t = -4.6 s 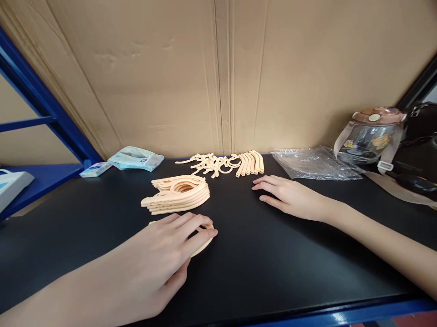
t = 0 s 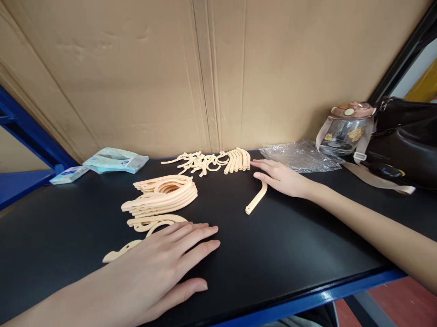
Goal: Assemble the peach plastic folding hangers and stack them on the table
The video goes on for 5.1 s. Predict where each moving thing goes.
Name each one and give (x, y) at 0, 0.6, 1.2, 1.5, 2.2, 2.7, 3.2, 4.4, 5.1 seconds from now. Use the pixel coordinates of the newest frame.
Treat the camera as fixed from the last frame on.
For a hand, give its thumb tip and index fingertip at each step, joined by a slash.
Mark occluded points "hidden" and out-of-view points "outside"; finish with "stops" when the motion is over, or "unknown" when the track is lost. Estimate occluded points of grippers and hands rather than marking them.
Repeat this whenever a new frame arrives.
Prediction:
peach curved hanger arm: (257, 199) (233, 205) (239, 205) stops
peach curved hanger arm: (248, 160) (245, 156) (245, 156) (245, 156) (245, 156) (245, 159) (253, 163) (242, 197) (242, 197)
peach S-shaped hanger extension: hidden hidden hidden hidden (221, 150) (236, 205) (236, 205) (240, 216) (240, 222)
peach S-shaped hanger extension: hidden hidden hidden hidden (218, 153) (231, 221) stops
left hand: (206, 285)/(220, 247) (208, 270)/(221, 234) (207, 259)/(218, 228) (208, 259)/(219, 228) (209, 255)/(219, 224) (215, 256)/(225, 220) (216, 263)/(224, 223) (219, 272)/(232, 231) (223, 274)/(233, 230)
right hand: (256, 174)/(247, 166) (242, 189)/(238, 186) (197, 170)/(207, 164) (200, 166)/(205, 161) (228, 152)/(243, 157) (244, 168)/(247, 174) (256, 164)/(254, 168) (256, 214)/(252, 218) (239, 165)/(237, 168)

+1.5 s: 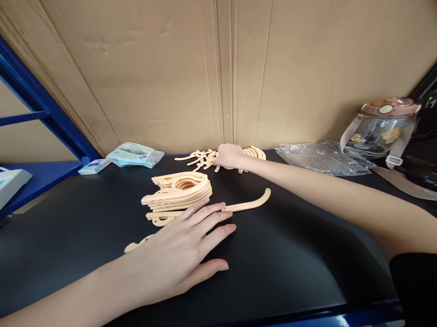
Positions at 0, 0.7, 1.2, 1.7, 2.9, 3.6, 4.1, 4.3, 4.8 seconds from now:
peach curved hanger arm: (262, 153) (262, 153) (263, 158) (270, 162) (267, 199) stops
peach S-shaped hanger extension: hidden (239, 147) (256, 207) (256, 207) (259, 218) (259, 224) stops
peach S-shaped hanger extension: hidden (237, 151) (252, 223) stops
peach hanger hook: hidden hidden hidden hidden (230, 163) (230, 163) (230, 162) (230, 161) (241, 131)
left hand: (226, 260)/(236, 228) (228, 256)/(236, 224) (233, 257)/(242, 220) (234, 264)/(241, 223) (237, 273)/(250, 232) (242, 276)/(251, 232) (240, 278)/(248, 232) (241, 282)/(247, 234) (239, 279)/(253, 237)
right hand: (213, 162)/(219, 158) (245, 150)/(261, 156) (262, 167)/(264, 174) (273, 163)/(270, 168) (276, 217)/(271, 220) (256, 163)/(254, 167) (228, 162)/(232, 156) (227, 160)/(232, 154) (248, 138)/(248, 141)

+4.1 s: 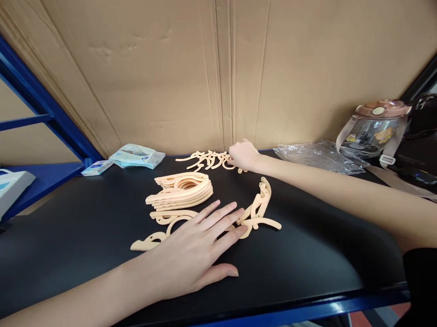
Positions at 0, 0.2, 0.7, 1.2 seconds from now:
peach hanger hook: (229, 163) (230, 162) (241, 133) (277, 168)
left hand: (241, 271)/(248, 229) (241, 274)/(247, 231) (240, 272)/(252, 233) (248, 264)/(257, 228)
right hand: (227, 162)/(232, 157) (227, 160)/(232, 154) (247, 139)/(247, 142) (284, 174)/(284, 177)

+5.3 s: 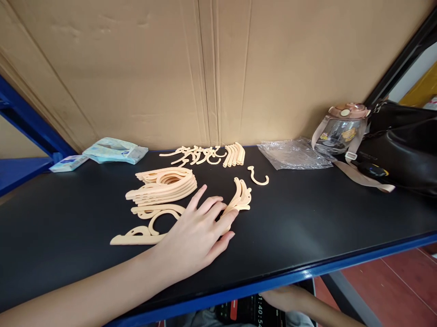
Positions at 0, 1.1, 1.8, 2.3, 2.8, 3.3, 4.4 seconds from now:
peach S-shaped hanger extension: (238, 207) (238, 206) (235, 208) (246, 223) (248, 235) (232, 198) (232, 223)
peach S-shaped hanger extension: (243, 202) (244, 201) (240, 211) stops
peach hanger hook: (257, 179) (257, 179) (257, 182) (263, 165) (250, 170) (251, 168) (258, 173)
left hand: (232, 229)/(235, 216) (228, 222)/(235, 214) (226, 203)/(227, 206) (231, 218)/(240, 217) (230, 229)/(243, 225) (223, 204)/(231, 196) (220, 216)/(240, 226)

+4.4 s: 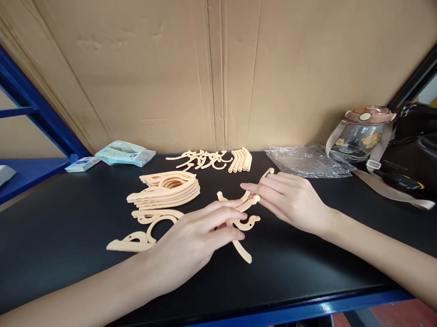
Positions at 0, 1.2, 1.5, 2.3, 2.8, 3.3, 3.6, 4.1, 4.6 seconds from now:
peach S-shaped hanger extension: (234, 236) (228, 197) (226, 202) (223, 206) (225, 204) (231, 219) (231, 224) (239, 226) (239, 226)
peach S-shaped hanger extension: (240, 224) (240, 224) (240, 224) (240, 224) (240, 224) (238, 232) stops
peach hanger hook: (264, 180) (257, 168) (260, 170) (263, 169) (264, 166) (259, 174) (259, 176) (265, 175) (269, 169)
left hand: (221, 227)/(243, 240) (220, 209)/(229, 208) (225, 219)/(232, 205) (223, 211)/(228, 208) (225, 208)/(231, 197) (230, 222)/(239, 218) (236, 239)/(239, 221) (235, 230)/(243, 232) (235, 223)/(241, 201)
right hand: (257, 194)/(245, 187) (254, 194)/(242, 170) (251, 196)/(245, 183) (251, 187)/(246, 187) (254, 180)/(249, 183) (259, 188)/(249, 190) (260, 198)/(256, 197) (264, 201)/(262, 203) (266, 203)/(264, 203)

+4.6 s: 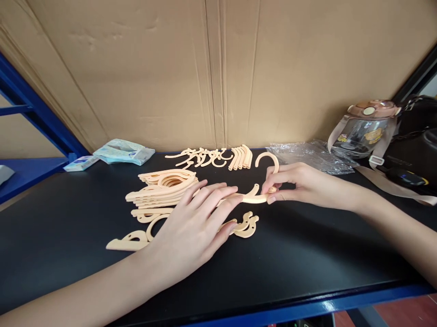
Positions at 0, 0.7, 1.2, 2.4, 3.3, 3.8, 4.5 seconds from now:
peach curved hanger arm: (249, 198) (240, 212) (231, 200) (235, 217) (234, 223) (243, 228) (225, 196)
peach hanger hook: (270, 166) (261, 169) (263, 181) (264, 184) (260, 195) (261, 195) (233, 162)
left hand: (235, 221)/(241, 199) (224, 212)/(227, 211) (223, 206)/(220, 206) (239, 221)/(213, 237) (242, 230)/(213, 240) (244, 233)/(218, 241) (216, 203)/(225, 185)
right hand: (267, 201)/(265, 201) (254, 195)/(241, 182) (252, 207)/(244, 198) (249, 212)/(247, 207) (250, 220)/(234, 207) (256, 226)/(238, 210) (255, 189)/(250, 187)

